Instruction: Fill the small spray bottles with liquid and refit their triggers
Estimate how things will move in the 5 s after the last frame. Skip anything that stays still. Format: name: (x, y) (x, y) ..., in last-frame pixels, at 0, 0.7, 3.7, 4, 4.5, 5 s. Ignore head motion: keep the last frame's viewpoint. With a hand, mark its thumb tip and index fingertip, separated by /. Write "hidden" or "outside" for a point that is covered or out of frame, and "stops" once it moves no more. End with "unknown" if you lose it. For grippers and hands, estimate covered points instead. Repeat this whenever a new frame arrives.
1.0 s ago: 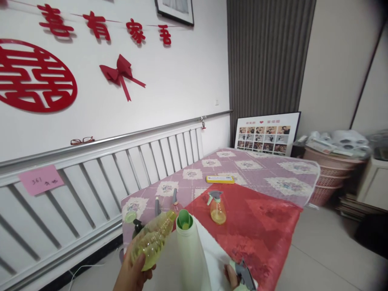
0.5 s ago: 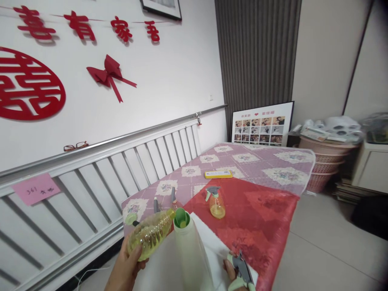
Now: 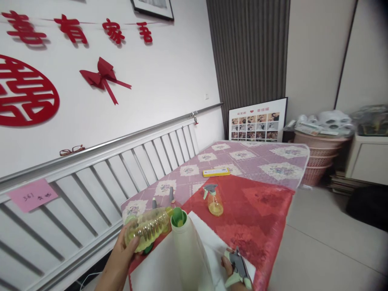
yellow ribbed spray bottle: (147, 227) (146, 224) (147, 220) stops
left hand: (140, 230)/(137, 219) (139, 225)/(135, 215) (140, 220)/(134, 207) stops

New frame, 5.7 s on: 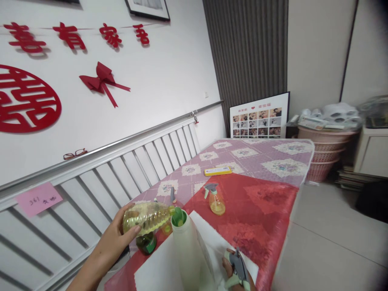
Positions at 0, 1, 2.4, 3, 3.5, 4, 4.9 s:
yellow ribbed spray bottle: (146, 218) (147, 217) (149, 212) (152, 206) (144, 226) (148, 272) (151, 289)
grey and green spray trigger: hidden (238, 266) (238, 267) (238, 267) (240, 265) (234, 261) (217, 249)
left hand: (139, 220)/(134, 204) (139, 218)/(134, 201) (144, 214)/(137, 195) (149, 210)/(141, 185) (127, 231)/(129, 220) (135, 277)/(150, 285) outside/(145, 287)

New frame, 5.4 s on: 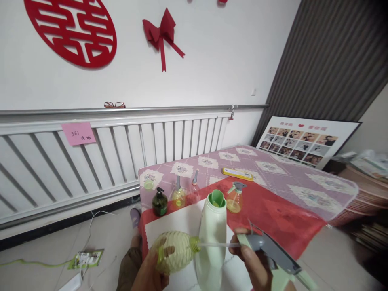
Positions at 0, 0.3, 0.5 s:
yellow ribbed spray bottle: (175, 251) (184, 260) (185, 262)
grey and green spray trigger: (272, 252) (253, 258) (237, 263)
left hand: (161, 244)/(161, 237) (163, 250)/(166, 237) (164, 251)/(170, 241)

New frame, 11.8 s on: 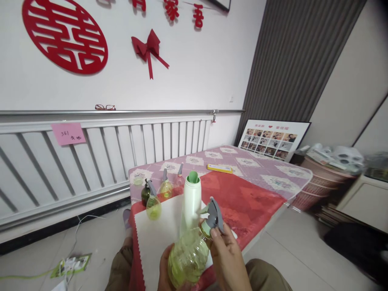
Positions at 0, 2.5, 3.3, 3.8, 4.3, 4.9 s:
yellow ribbed spray bottle: (189, 256) (172, 180) (173, 176) stops
grey and green spray trigger: (213, 216) (243, 218) stops
right hand: (211, 225)/(207, 217) (242, 221)/(238, 219) stops

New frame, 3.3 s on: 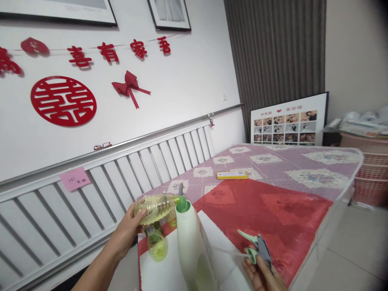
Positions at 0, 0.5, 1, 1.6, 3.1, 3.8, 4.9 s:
left hand: (147, 206)/(147, 201) (147, 203)/(146, 199) (149, 202)/(146, 198) (149, 202)/(145, 197) (150, 201)/(145, 196) (151, 200)/(145, 195) (151, 198)/(145, 192)

